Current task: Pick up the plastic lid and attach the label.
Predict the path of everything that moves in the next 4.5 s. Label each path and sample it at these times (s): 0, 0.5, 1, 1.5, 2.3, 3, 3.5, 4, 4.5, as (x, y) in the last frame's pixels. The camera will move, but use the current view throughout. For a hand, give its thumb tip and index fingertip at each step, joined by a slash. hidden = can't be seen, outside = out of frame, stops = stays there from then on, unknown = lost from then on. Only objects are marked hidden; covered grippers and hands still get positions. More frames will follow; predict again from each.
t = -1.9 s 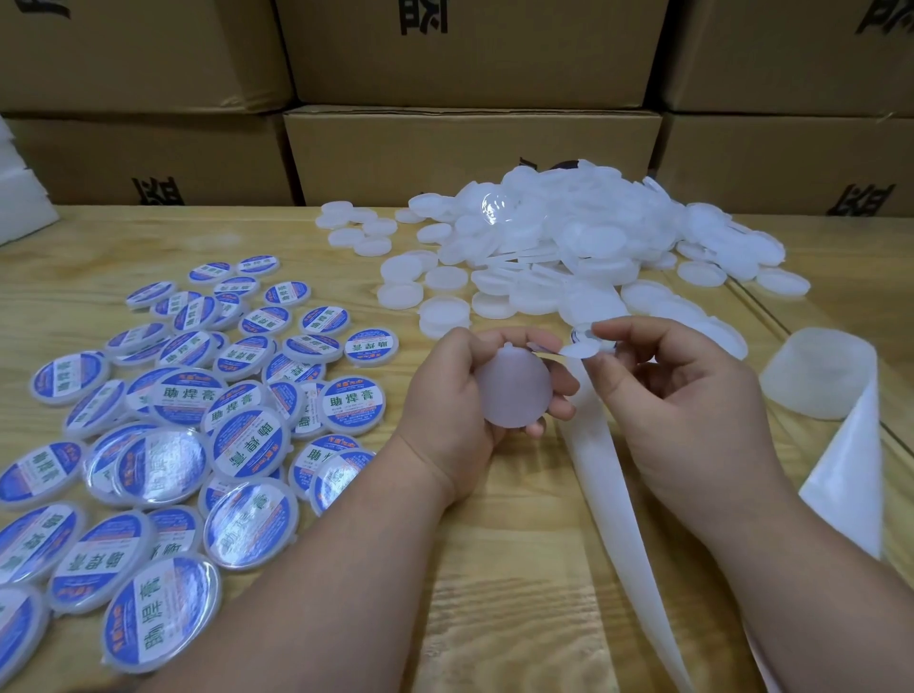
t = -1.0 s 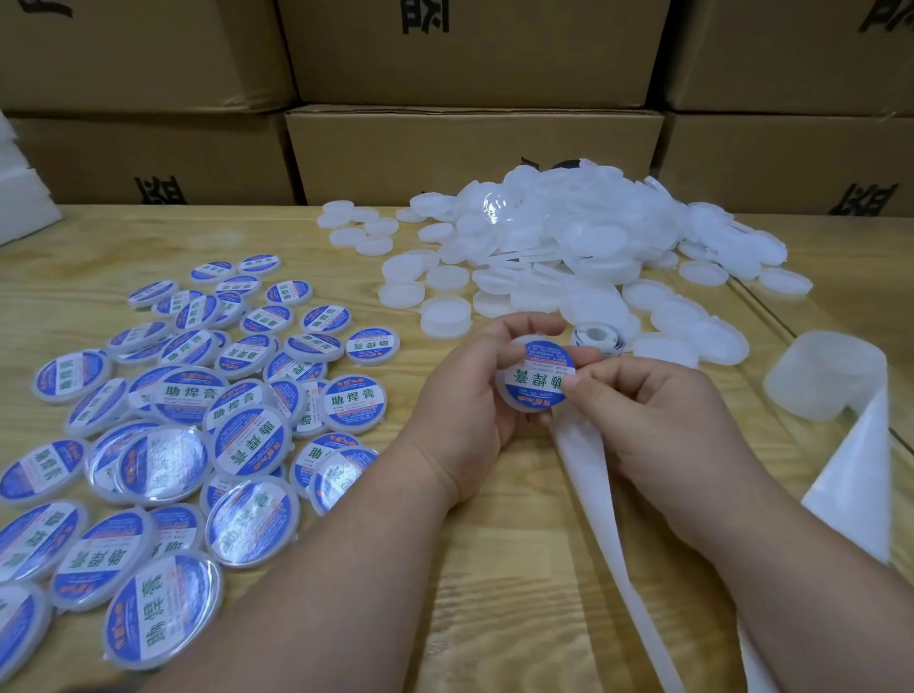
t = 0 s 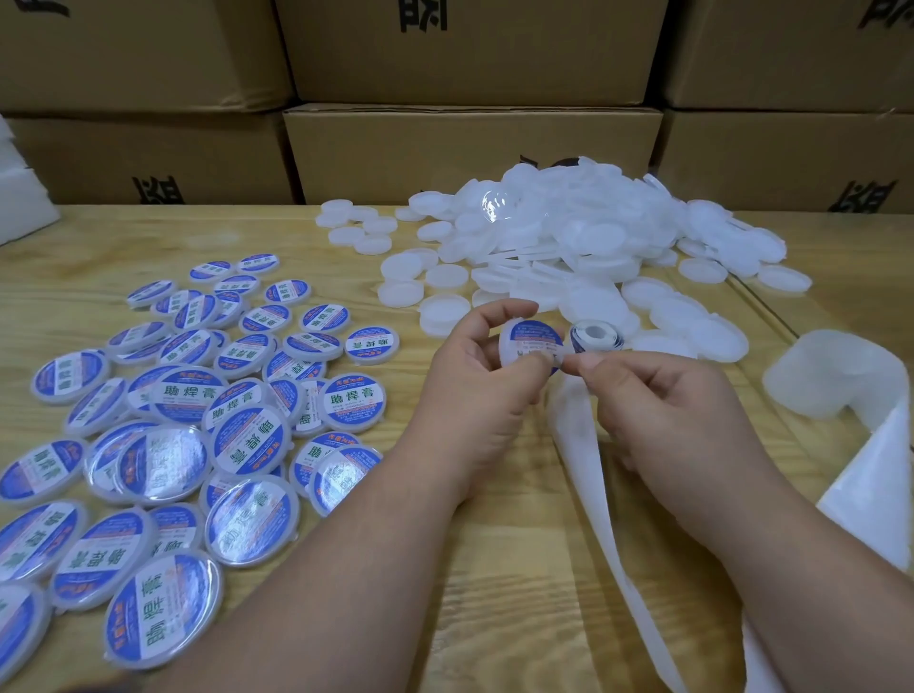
translucent plastic lid: (530, 344) (488, 342) (322, 333) (332, 335) stops
translucent plastic lid: (443, 324) (443, 324) (443, 324) (443, 324) (471, 346) (496, 366) (498, 350) (522, 367) (517, 362)
translucent plastic lid: (444, 309) (444, 309) (444, 309) (444, 309) (454, 324) (465, 327) stops
label roll with backing strip: (594, 340) (589, 350) (593, 344) (592, 341) (589, 343) (596, 336) (576, 335) (594, 350) (600, 340)
round blue label: (533, 343) (488, 340) hidden hidden hidden hidden hidden hidden hidden
left hand: (554, 356)/(539, 309) (539, 326)/(509, 300) (356, 323)/(284, 304) (515, 381)/(501, 302) (515, 375)/(490, 306) (524, 366)/(494, 313) (521, 343)/(545, 319) (569, 370)/(575, 339) (563, 357)/(570, 342)
right hand: (587, 352)/(557, 369) (597, 347)/(580, 330) (601, 357)/(581, 355) (598, 363)/(577, 369) (594, 369)/(573, 375) (574, 414)/(559, 379) (591, 428)/(537, 392) (562, 393)/(550, 381) (591, 394)/(553, 371)

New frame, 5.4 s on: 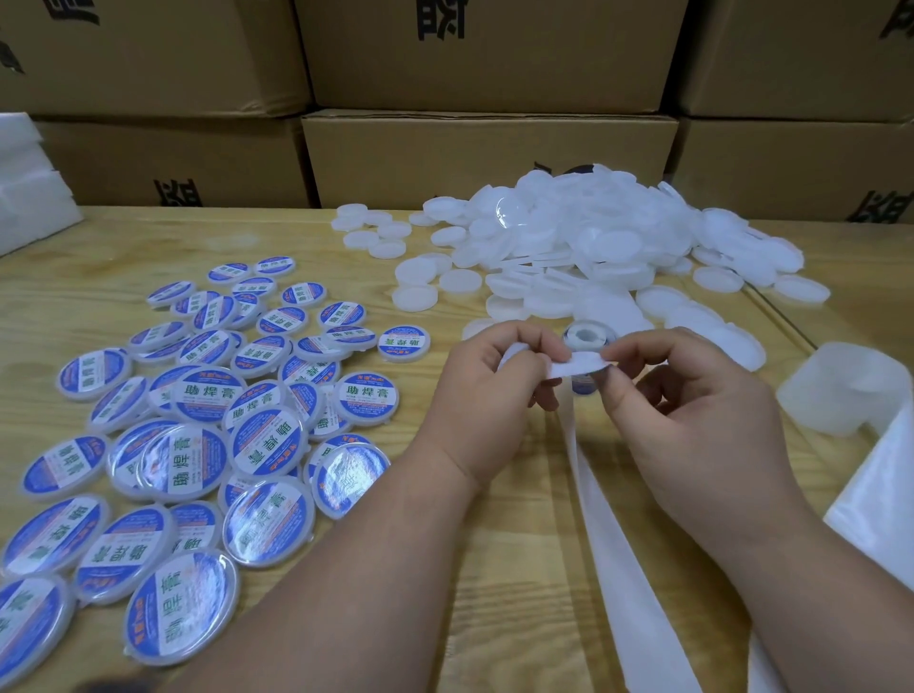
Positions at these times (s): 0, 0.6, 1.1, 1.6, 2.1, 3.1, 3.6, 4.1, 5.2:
translucent plastic lid: (514, 357) (523, 348) (537, 366) (541, 365) (472, 330) (302, 362) (336, 389) stops
round blue label: (576, 366) (595, 331) (543, 366) (547, 365) (472, 330) hidden hidden hidden hidden
left hand: (542, 366)/(571, 368) (503, 300)/(533, 307) (520, 334)/(557, 328) (547, 318)/(557, 325) (524, 318)/(481, 295) (348, 349)/(317, 332) (526, 396)/(530, 296) unknown
right hand: (594, 374)/(599, 361) (620, 345)/(615, 357) (568, 373)/(560, 392) (576, 372)/(552, 382) (599, 360)/(567, 354) (594, 368)/(575, 373) (627, 375)/(605, 377) unknown

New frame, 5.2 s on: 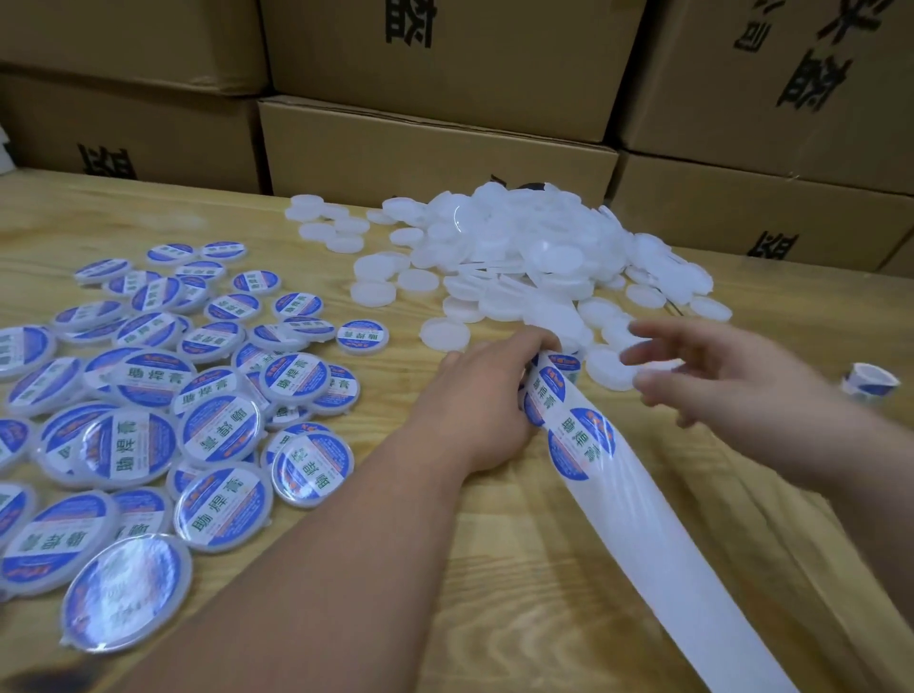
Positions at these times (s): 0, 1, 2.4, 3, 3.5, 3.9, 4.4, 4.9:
translucent plastic lid: (444, 334) (483, 356) (533, 380) (540, 381) (543, 384) (554, 393) (552, 396) (504, 352)
label roll with backing strip: hidden (574, 364) (585, 347) (590, 347) stops
round blue label: (581, 443) (581, 443) (581, 415) (577, 422) (574, 423) (579, 410) (558, 402) (537, 394)

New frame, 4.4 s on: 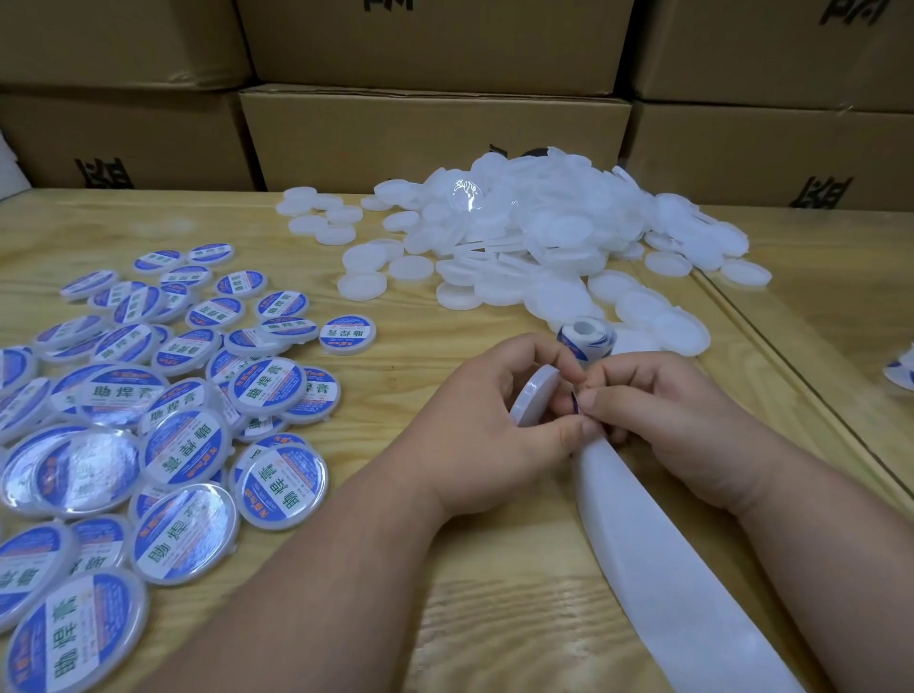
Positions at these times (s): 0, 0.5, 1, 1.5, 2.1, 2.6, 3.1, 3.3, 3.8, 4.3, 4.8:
translucent plastic lid: (534, 396) (476, 346) (468, 354) (469, 354) (479, 362) (498, 354) (511, 360) (512, 361) (513, 361) (470, 335) (498, 343)
label roll with backing strip: (586, 340) (586, 333) (574, 332) (574, 332) (574, 332) (574, 332) (574, 332) (574, 332) (574, 332) (559, 355) (563, 335)
round blue label: (559, 395) (534, 386) (530, 353) (524, 358) (543, 337) (523, 360) (516, 363) (515, 363) (517, 361) (470, 335) (499, 344)
left hand: (601, 425)/(589, 385) (509, 372)/(527, 333) (497, 366)/(516, 338) (496, 360)/(512, 334) (470, 295)/(515, 316) (472, 310)/(520, 314) (505, 362)/(539, 323) (508, 358)/(543, 324) (509, 363)/(548, 324) (509, 342)/(490, 302) (461, 289)/(509, 322)
right hand: (576, 402)/(583, 430) (598, 414)/(594, 429) (576, 340)/(572, 314) (565, 373)/(553, 362) (566, 362)/(567, 362) (554, 363)/(554, 392) (550, 363)/(532, 381) (551, 363)/(533, 379) (545, 362)/(533, 383) (567, 356)/(544, 331) (546, 354)/(539, 368)

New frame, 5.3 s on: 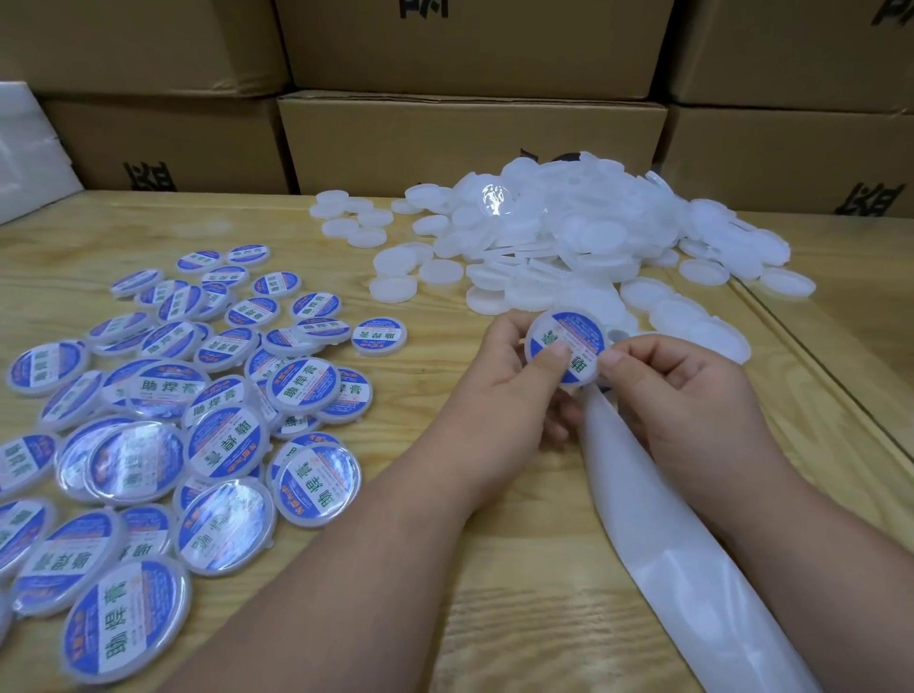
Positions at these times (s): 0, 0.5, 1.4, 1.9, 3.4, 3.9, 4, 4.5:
translucent plastic lid: (564, 347) (365, 327) (359, 350) stops
translucent plastic lid: hidden hidden hidden hidden (472, 352) (525, 348) (534, 350) (524, 371)
label roll with backing strip: (611, 350) (595, 351) (607, 351) (639, 340) (627, 344) stops
round blue label: (564, 347) (366, 327) hidden hidden hidden hidden hidden hidden
round blue label: hidden hidden hidden hidden (588, 377) (583, 377) (584, 377) (559, 360)
left hand: (570, 344)/(565, 334) (393, 332)/(409, 315) (536, 367)/(543, 297) (603, 343)/(642, 302) (468, 327)/(500, 317) (542, 354)/(545, 332) (547, 352)/(535, 364) (591, 383)/(553, 299)
right hand: (602, 353)/(600, 370) (600, 359)/(589, 359) (595, 351)/(617, 388) (605, 359)/(621, 389) (591, 393)/(582, 406) (579, 393)/(591, 411) (580, 394)/(591, 410) (571, 394)/(578, 405)

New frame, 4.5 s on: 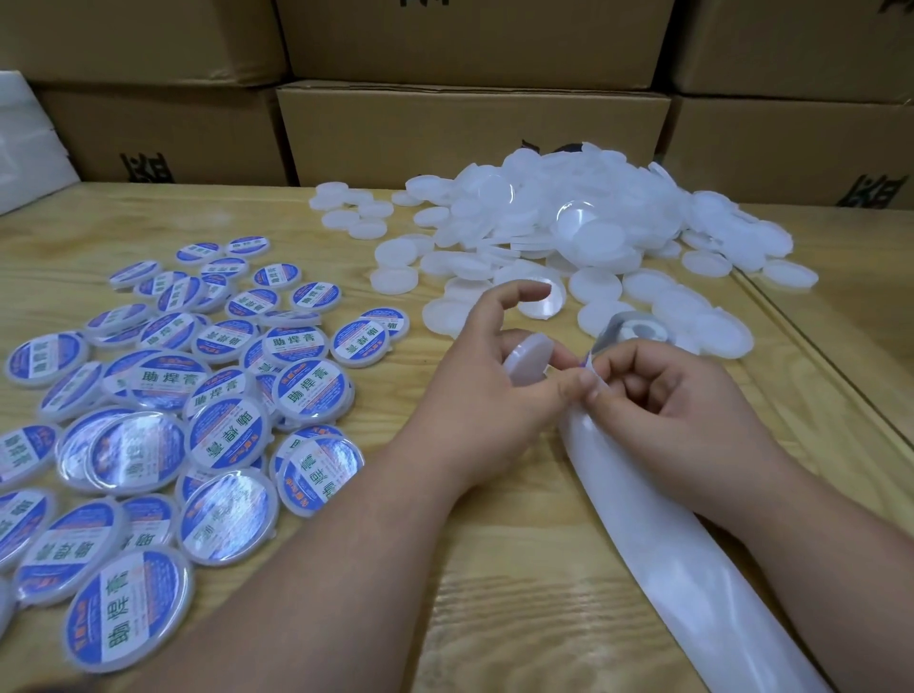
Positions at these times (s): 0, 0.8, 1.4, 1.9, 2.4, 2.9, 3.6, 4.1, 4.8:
translucent plastic lid: (527, 360) (458, 327) (472, 342) (493, 355) (526, 355) (545, 362) (533, 351) (502, 332) (449, 299)
label roll with backing strip: (633, 336) (602, 335) (603, 321) (603, 321) (603, 321) (603, 321) (603, 321) (602, 338) (600, 336)
round blue label: (562, 349) (520, 320) (532, 341) (565, 322) (560, 361) (555, 364) (542, 352) (502, 332) (449, 299)
left hand: (595, 372)/(557, 288) (488, 332)/(517, 306) (504, 343)/(536, 320) (487, 311)/(532, 294) (535, 351)/(576, 321) (541, 364)/(581, 334) (522, 366)/(564, 317) (559, 327)/(537, 298) (465, 295)/(476, 286)
right hand: (574, 383)/(582, 395) (608, 368)/(597, 352) (581, 361)/(589, 361) (590, 350)/(589, 346) (590, 363)/(584, 379) (569, 364)/(572, 377) (572, 363)/(560, 362) (635, 336)/(634, 343) (630, 334)/(640, 357)

